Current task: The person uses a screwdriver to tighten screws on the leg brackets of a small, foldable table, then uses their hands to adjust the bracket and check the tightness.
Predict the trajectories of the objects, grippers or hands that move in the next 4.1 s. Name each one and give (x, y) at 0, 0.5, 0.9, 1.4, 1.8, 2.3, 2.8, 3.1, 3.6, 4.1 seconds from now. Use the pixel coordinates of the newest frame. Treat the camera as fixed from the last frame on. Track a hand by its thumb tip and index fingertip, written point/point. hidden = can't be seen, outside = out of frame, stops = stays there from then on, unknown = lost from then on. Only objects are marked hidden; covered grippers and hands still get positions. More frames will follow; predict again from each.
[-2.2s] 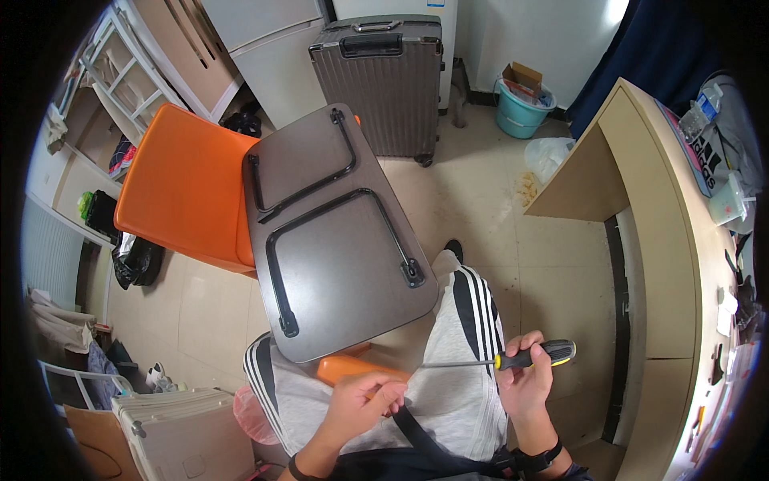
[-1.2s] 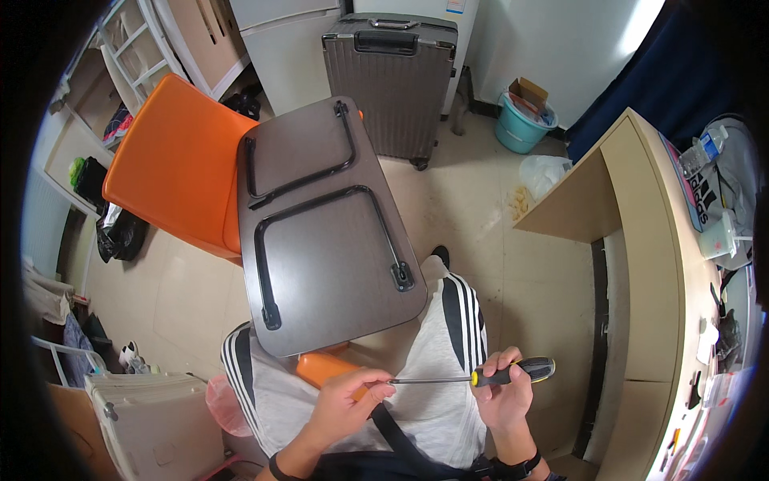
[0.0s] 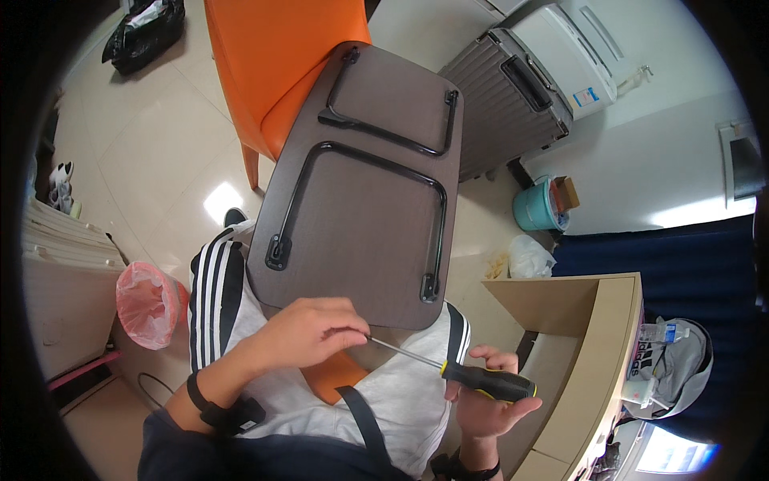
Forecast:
black and yellow screwdriver: (463, 375) (371, 297) (342, 224) (332, 215) (299, 223) (291, 209) (298, 218) stops
small screw: (368, 338) hidden hidden hidden (266, 246) hidden hidden hidden hidden hidden
left hand: (362, 340)/(361, 336) (304, 278)/(303, 270) (295, 241)/(295, 235) (292, 236)/(291, 232) (282, 223)/(287, 223) (287, 241)/(297, 225) (297, 235)/(304, 230) (296, 235)/(304, 232) (296, 234)/(303, 233) (294, 235)/(298, 238)
right hand: (544, 401)/(488, 361) (386, 318)/(400, 293) (333, 218)/(344, 207) (323, 199)/(337, 194) (299, 225)/(307, 205) (293, 217)/(302, 182) (318, 216)/(307, 199) (303, 215)/(314, 190) (290, 211)/(325, 193) (290, 219)/(314, 194)

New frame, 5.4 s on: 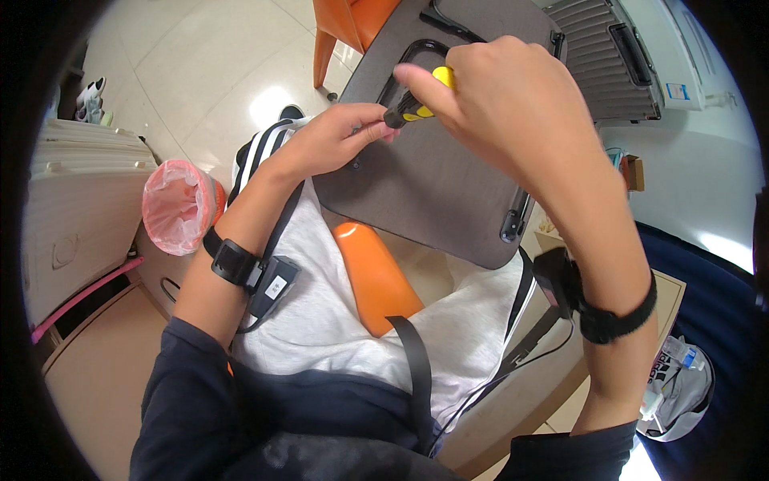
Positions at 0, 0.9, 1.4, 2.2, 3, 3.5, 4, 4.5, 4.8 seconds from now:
black and yellow screwdriver: (408, 106) (411, 103) (404, 96) (402, 98) (398, 90) (404, 100) (405, 102) (415, 103) (403, 97)
right hand: (445, 89)/(482, 80) (426, 96)/(478, 93) (407, 92)/(454, 82) (405, 88)/(444, 70) (420, 88)/(465, 91) (406, 84)/(445, 77) (429, 102)/(455, 86) (437, 87)/(482, 101) (421, 82)/(457, 91)

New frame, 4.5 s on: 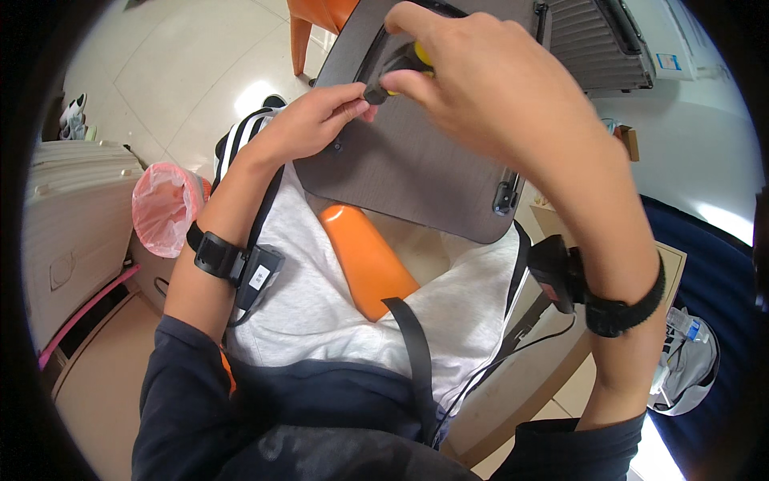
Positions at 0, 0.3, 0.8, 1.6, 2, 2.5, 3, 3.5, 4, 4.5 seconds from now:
black and yellow screwdriver: (389, 78) (377, 73) (385, 74) (374, 78) (394, 93) (384, 85) (398, 93) (473, 279) (459, 365) (439, 347)
left hand: (364, 107)/(364, 113) (360, 106)/(360, 114) (365, 106)/(363, 114) (360, 105)/(363, 110) (367, 110)/(370, 112) (365, 109)/(367, 107) (364, 114)/(371, 107) (387, 202)/(383, 194) (484, 306)/(470, 312) (468, 279)/(473, 254)
right hand: (408, 56)/(459, 68) (390, 53)/(431, 60) (410, 59)/(451, 57) (377, 58)/(431, 67) (406, 81)/(445, 77) (388, 71)/(428, 64) (386, 86)/(427, 83) (501, 320)/(501, 291) (543, 399)/(543, 388) (565, 452)/(567, 449)

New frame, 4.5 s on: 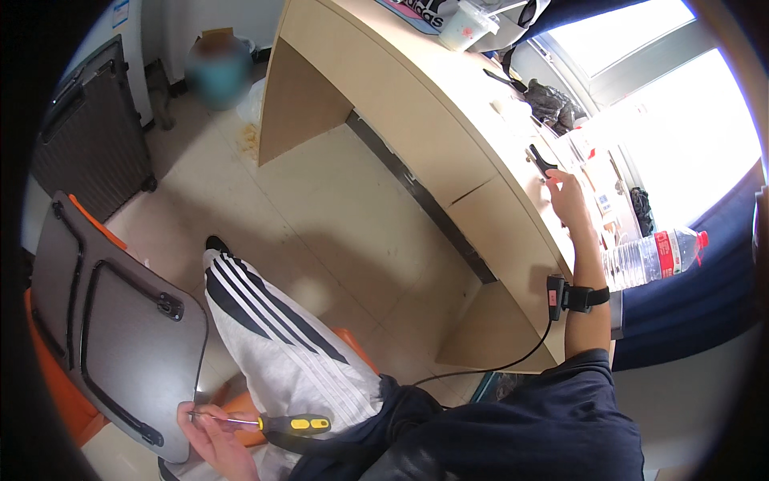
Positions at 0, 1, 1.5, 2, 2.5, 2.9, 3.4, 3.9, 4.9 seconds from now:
black and yellow screwdriver: (276, 424) (246, 458) (281, 437) (244, 438) (248, 452) (249, 451) (248, 451) (247, 452) (210, 412)
left hand: (198, 416)/(186, 397) (192, 465)/(204, 457) (241, 430)/(235, 424) (184, 449)/(192, 447) (188, 454)/(197, 449) (192, 453)/(201, 449) (191, 453)/(200, 450) (193, 457)/(200, 451) (173, 454)/(169, 438)
right hand: (548, 180)/(546, 175) (240, 443)/(239, 443) (246, 419)/(247, 424) (245, 439)/(264, 449) (251, 454)/(268, 459) (251, 453)/(268, 458) (250, 453)/(268, 457) (248, 454)/(271, 460) (235, 406)/(216, 387)

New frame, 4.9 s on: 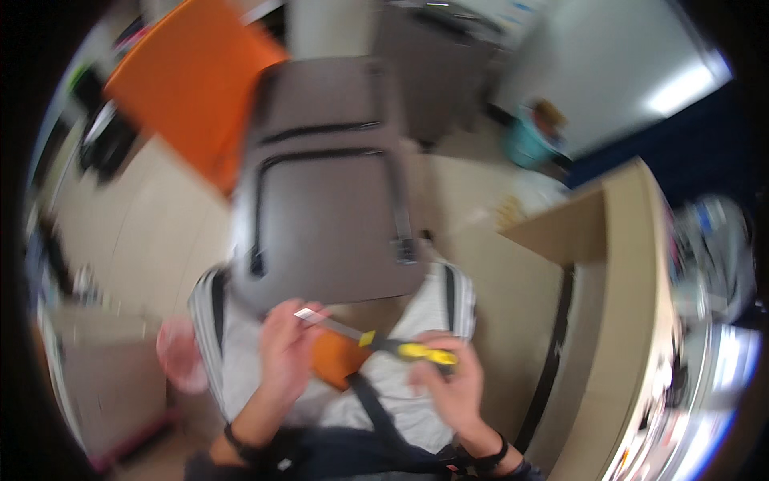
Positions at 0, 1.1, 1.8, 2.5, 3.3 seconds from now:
black and yellow screwdriver: (384, 344) (264, 258) (265, 273) (262, 284) (254, 284)
small screw: hidden (266, 271) (258, 274) (252, 277) (248, 275)
left hand: (287, 310)/(298, 300) (258, 272)/(265, 267) (256, 272)/(270, 268) stops
right hand: (415, 365)/(424, 343) (239, 271)/(232, 251) (243, 292)/(228, 273) (246, 306)/(227, 289) (235, 306)/(215, 287)

